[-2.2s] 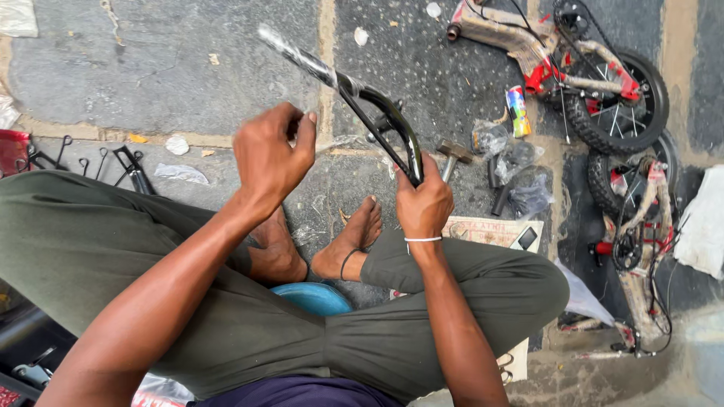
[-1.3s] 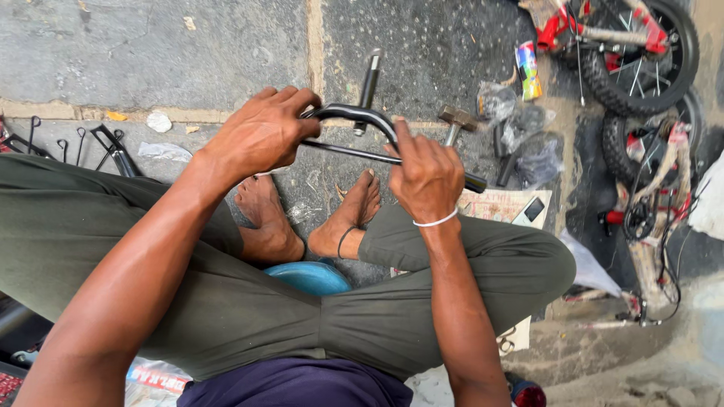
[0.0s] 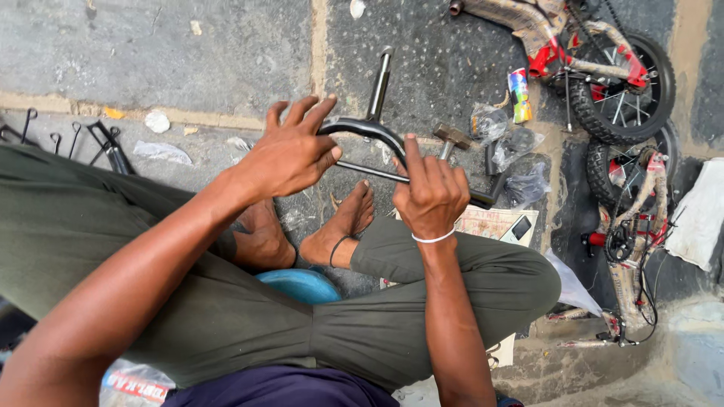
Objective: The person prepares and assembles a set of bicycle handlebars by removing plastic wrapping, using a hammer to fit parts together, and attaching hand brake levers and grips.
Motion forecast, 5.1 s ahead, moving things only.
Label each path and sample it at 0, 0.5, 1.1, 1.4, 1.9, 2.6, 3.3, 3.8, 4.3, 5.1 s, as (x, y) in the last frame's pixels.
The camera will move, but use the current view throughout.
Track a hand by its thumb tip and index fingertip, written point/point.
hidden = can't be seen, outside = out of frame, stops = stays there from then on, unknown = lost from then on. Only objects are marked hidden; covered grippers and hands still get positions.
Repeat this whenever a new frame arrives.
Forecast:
black bicycle handlebar: (365, 132) (340, 138) (337, 123) (339, 120) (332, 124) (383, 111) (338, 121) (360, 115) (360, 110) (355, 138)
clear plastic wrapping: hidden (265, 110) (329, 41) (326, 43) (317, 49) (407, 41) (305, 43) (358, 40) (255, 42) (261, 108)
left hand: (341, 160)/(321, 163) (176, 3)/(183, 4) (339, 104)/(306, 82) (317, 93)/(308, 88) (311, 88)/(294, 90) (287, 86)/(282, 19) (331, 119)/(316, 126) (355, 163)/(343, 164) (285, 74)/(293, 60) (289, 146)/(315, 147)
right hand: (406, 164)/(413, 137) (377, 176)/(390, 159) (345, 171)/(336, 175) (349, 170)/(339, 175) (349, 170)/(341, 176) (391, 152)/(371, 152) (349, 170)/(349, 189) (370, 162)/(367, 173) (382, 163)/(398, 143) (390, 168)/(395, 141)

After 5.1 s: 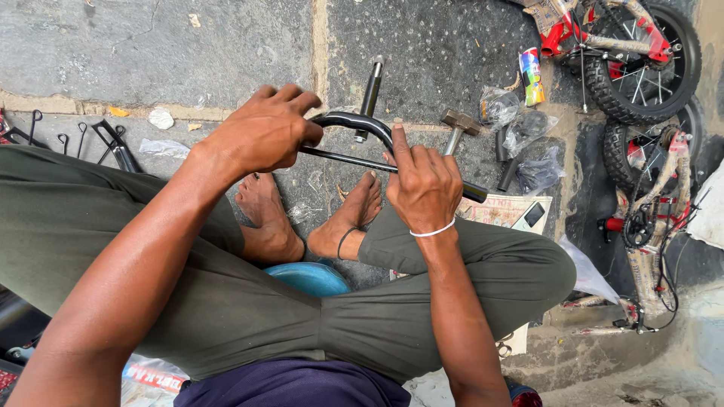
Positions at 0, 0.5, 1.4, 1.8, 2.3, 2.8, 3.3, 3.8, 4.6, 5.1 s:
black bicycle handlebar: (358, 125) (372, 116) (384, 87) (373, 101) (391, 55) (404, 22) (363, 85) (276, 180) (235, 220) (322, 166)
clear plastic wrapping: (257, 100) (263, 134) (300, 40) (259, 84) outside hidden hidden hidden hidden hidden
clear plastic parts bag: (541, 168) (541, 168) (541, 168) (541, 168) (541, 168) (541, 168) (541, 168) (541, 168) (541, 168) (403, 175)
left hand: (291, 138)/(317, 137) (271, 79)/(278, 92) (327, 84)/(321, 58) (235, 15)/(230, 34) outside outside outside (374, 125)/(351, 84) (210, 237)/(208, 210) (405, 189)/(444, 182)
right hand: (395, 156)/(398, 127) (426, 150)/(447, 124) (419, 144)/(441, 121) (429, 148)/(445, 114) (439, 118)/(459, 93) (455, 103)/(482, 77) (443, 156)/(471, 125) (314, 198)/(332, 181) (505, 177)/(514, 167) (422, 241)/(420, 234)

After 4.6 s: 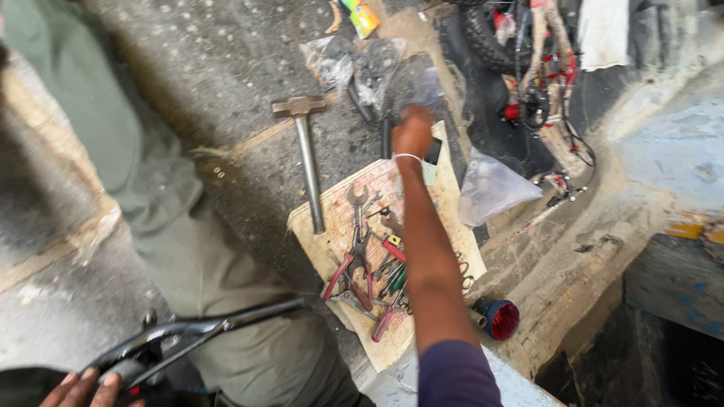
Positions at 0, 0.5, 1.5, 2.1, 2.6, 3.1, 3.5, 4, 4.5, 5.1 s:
black bicycle handlebar: (158, 337) (108, 355) stops
clear plastic parts bag: (416, 88) (219, 320) (65, 332) (240, 317) (249, 316) hidden hidden hidden hidden hidden
torn strip of plastic bag: hidden hidden (256, 284) (252, 182) stops
black brake lever: hidden hidden hidden hidden hidden (258, 305) outside outside outside (157, 362)
black brake lever: hidden hidden hidden hidden hidden (305, 336) outside outside (286, 217) (286, 217)
left hand: (133, 388)/(109, 369) outside/(275, 299) (106, 387)/(7, 347) (178, 394)/(131, 364) (212, 356)/(197, 358) outside outside outside outside outside/(111, 386)
right hand: (405, 123)/(409, 108) (302, 347)/(301, 331) (294, 372)/(277, 365) (274, 337)/(253, 298) (300, 307)/(276, 282) (319, 295)/(288, 298) outside outside (321, 196)/(324, 198) (335, 272)/(336, 263)

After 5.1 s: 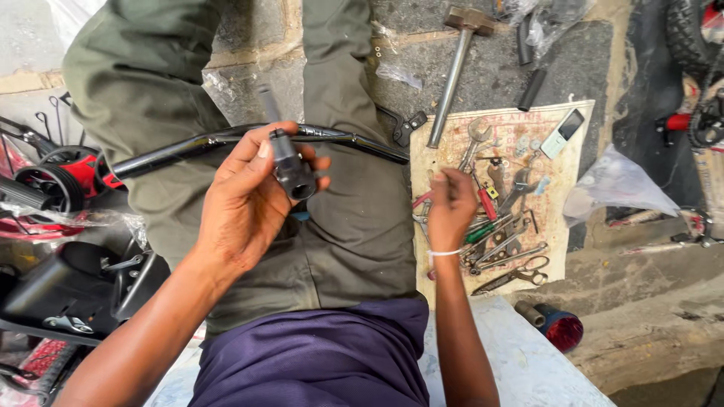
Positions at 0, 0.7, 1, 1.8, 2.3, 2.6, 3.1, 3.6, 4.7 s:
black bicycle handlebar: (243, 133) (243, 133) (243, 133) (243, 133) (259, 140) (259, 145) (262, 150) (271, 120) (251, 196)
black brake lever: (287, 158) (333, 169) (346, 192) (443, 134) (418, 128) (413, 126) (400, 123) (410, 128) (409, 229)
left hand: (261, 143)/(289, 127) (290, 183)/(282, 161) (329, 187)/(335, 191) (367, 132)/(349, 99) (319, 139)/(292, 140) (325, 144)/(294, 143) (324, 145)/(295, 144) (278, 174)/(263, 156) (270, 173)/(263, 191)
right hand: (437, 178)/(439, 172) (342, 180)/(337, 165) (335, 202)/(347, 179) (428, 142)/(412, 155) (429, 121)/(402, 133) (421, 113)/(400, 131) (400, 110)/(382, 133) (453, 171)/(448, 177) (400, 252)/(392, 175)

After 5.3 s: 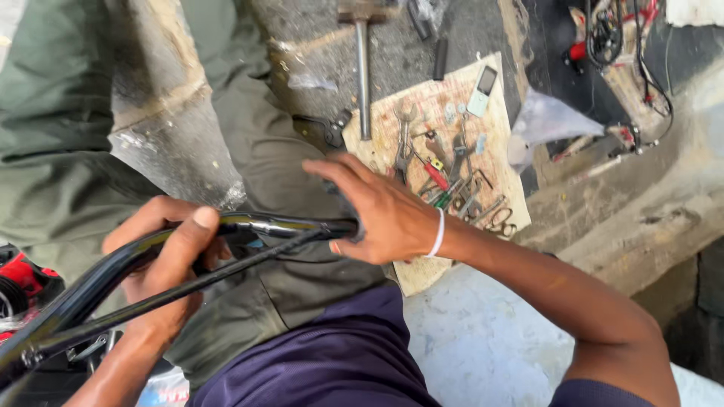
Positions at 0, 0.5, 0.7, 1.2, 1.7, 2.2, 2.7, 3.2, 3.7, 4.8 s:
black bicycle handlebar: (164, 251) (167, 237) (159, 234) (18, 173) (112, 158) (144, 148) (189, 233) (215, 260) (226, 244) (226, 248)
black brake lever: (348, 215) (345, 252) (327, 222) (158, 118) (159, 120) (184, 119) (197, 292) (214, 311) (217, 296) (220, 292)
black brake lever: (333, 127) (333, 127) (333, 127) (333, 127) (339, 116) (360, 116) (494, 189) (512, 189) (439, 195) (389, 185)
left hand: (202, 215)/(207, 229) (216, 210)/(218, 230) (212, 197)/(213, 221) (79, 187)/(84, 208) (109, 111)/(91, 130) (145, 99)/(132, 89) (197, 226)/(222, 185) (222, 252)/(269, 200) (228, 231)/(265, 179) (255, 218)/(282, 182)
right hand: (335, 256)/(303, 174) (337, 286)/(284, 230) (316, 245)/(282, 172) (366, 89)/(372, 65) (327, 121)/(325, 114) (378, 91)/(377, 78) (627, 174)/(660, 107) (647, 166)/(714, 98) (497, 149)/(580, 100) (227, 372)/(222, 202)

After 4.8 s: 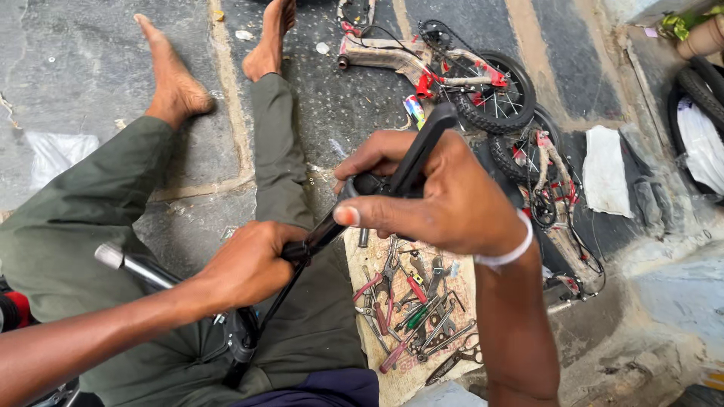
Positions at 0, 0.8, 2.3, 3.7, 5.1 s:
black bicycle handlebar: (269, 283) (275, 276) (278, 299) (178, 237) (237, 215)
black brake lever: (390, 181) (397, 193) (401, 245) hidden (289, 169)
red-handled pliers: (381, 285) (381, 285) hidden (373, 303) (445, 135)
left hand: (295, 262)/(314, 245) (291, 266)/(311, 263) (294, 292)/(318, 282) (211, 256)/(193, 249) (260, 212)/(244, 210)
right hand: (345, 216)/(343, 183) (347, 228)/(339, 181) (358, 275)/(347, 226) (384, 314)/(391, 312) (388, 218)/(387, 191)

